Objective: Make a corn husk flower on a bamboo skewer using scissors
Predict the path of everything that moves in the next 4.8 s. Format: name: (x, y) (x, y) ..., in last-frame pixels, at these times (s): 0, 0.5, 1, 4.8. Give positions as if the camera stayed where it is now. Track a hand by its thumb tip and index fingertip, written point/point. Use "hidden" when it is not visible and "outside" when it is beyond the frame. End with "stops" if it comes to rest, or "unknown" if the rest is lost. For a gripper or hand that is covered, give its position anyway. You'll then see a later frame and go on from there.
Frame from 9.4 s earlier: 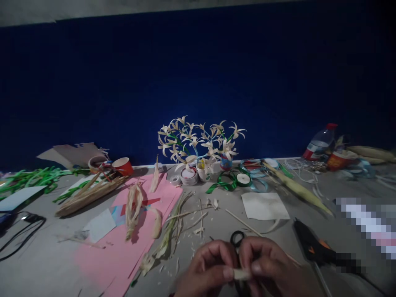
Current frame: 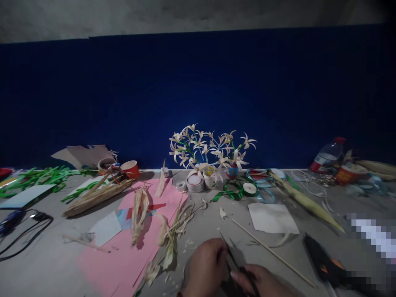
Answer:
left hand: (220, 253)/(229, 258) (222, 252)/(228, 258) (223, 252)/(227, 259) (188, 227)/(193, 228)
right hand: (228, 269)/(242, 287) (231, 273)/(236, 289) (233, 290)/(235, 289) unknown

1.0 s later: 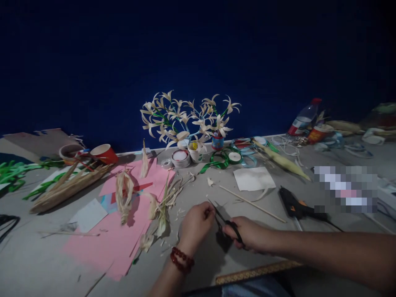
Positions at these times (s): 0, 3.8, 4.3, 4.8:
left hand: (211, 213)/(215, 218) (175, 199)/(181, 200) (159, 195)/(164, 200) (144, 195)/(149, 191)

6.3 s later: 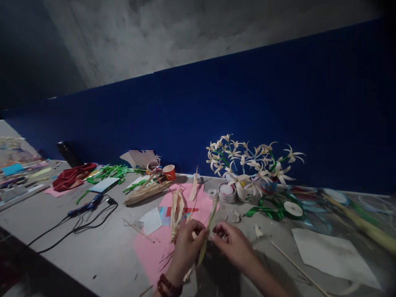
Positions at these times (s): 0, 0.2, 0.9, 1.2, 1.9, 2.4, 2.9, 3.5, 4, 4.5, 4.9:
long pale green corn husk: (208, 231) (206, 233) (207, 242) (208, 239) (210, 238) (206, 235) (192, 222) (198, 234) (198, 229) (203, 236) (205, 235)
left hand: (205, 229)/(204, 235) (206, 228)/(204, 236) (207, 239)/(205, 240) (209, 234)/(207, 237) (206, 235)/(206, 241) (201, 238)/(200, 246) (186, 218)/(186, 214) (188, 223)/(188, 226) (196, 224)/(196, 233) (198, 226)/(198, 235) (201, 231)/(200, 240)
right hand: (212, 236)/(212, 236) (205, 229)/(205, 231) (207, 232)/(205, 233) (207, 232)/(205, 233) (208, 235)/(211, 238) (211, 231)/(213, 230) (241, 230)/(244, 237) (238, 253)/(241, 258) (218, 236)/(220, 240) (205, 235)/(208, 240) (208, 236)/(213, 241)

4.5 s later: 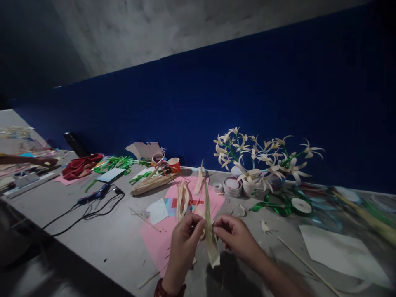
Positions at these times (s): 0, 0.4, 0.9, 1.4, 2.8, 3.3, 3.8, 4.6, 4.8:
long pale green corn husk: (209, 229) (212, 228) (212, 231) (213, 227) (212, 234) (213, 235) (214, 235) (193, 243) (191, 238)
left hand: (205, 219)/(204, 227) (208, 224)/(206, 232) (215, 225)/(211, 233) (218, 225)/(214, 232) (213, 230)/(208, 247) (213, 232)/(211, 244) (212, 235)/(212, 247) (194, 245)/(188, 259) (193, 239)/(189, 250)
right hand: (211, 228)/(214, 233) (215, 229)/(220, 234) (217, 232)/(221, 235) (218, 234)/(221, 238) (215, 228)/(217, 233) (217, 233)/(220, 237) (219, 235)/(221, 239) (239, 208)/(242, 212) (239, 216)/(245, 224)

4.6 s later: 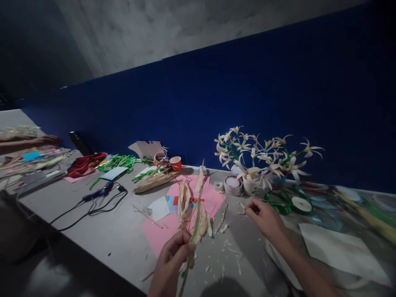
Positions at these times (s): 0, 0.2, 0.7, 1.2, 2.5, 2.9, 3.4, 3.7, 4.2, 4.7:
long pale green corn husk: (194, 238) (193, 233) (211, 233) (214, 236) (213, 229) (215, 230) (212, 233) (209, 233) (212, 236) (196, 243)
left hand: (195, 240)/(189, 252) (195, 234)/(191, 244) (213, 235)/(209, 245) (214, 236)/(211, 247) (214, 232)/(211, 243) (214, 232)/(214, 242) (210, 236)/(211, 247) (207, 238)/(209, 247) (209, 240)/(208, 251) (190, 247)/(185, 263)
right hand: (240, 206)/(242, 210) (240, 213)/(245, 221) (230, 231)/(233, 235) (219, 242)/(220, 251) (216, 231)/(217, 237) (220, 232)/(220, 238) (217, 235)/(218, 242) (214, 240)/(216, 244) (217, 241)/(215, 247) (230, 223)/(231, 226)

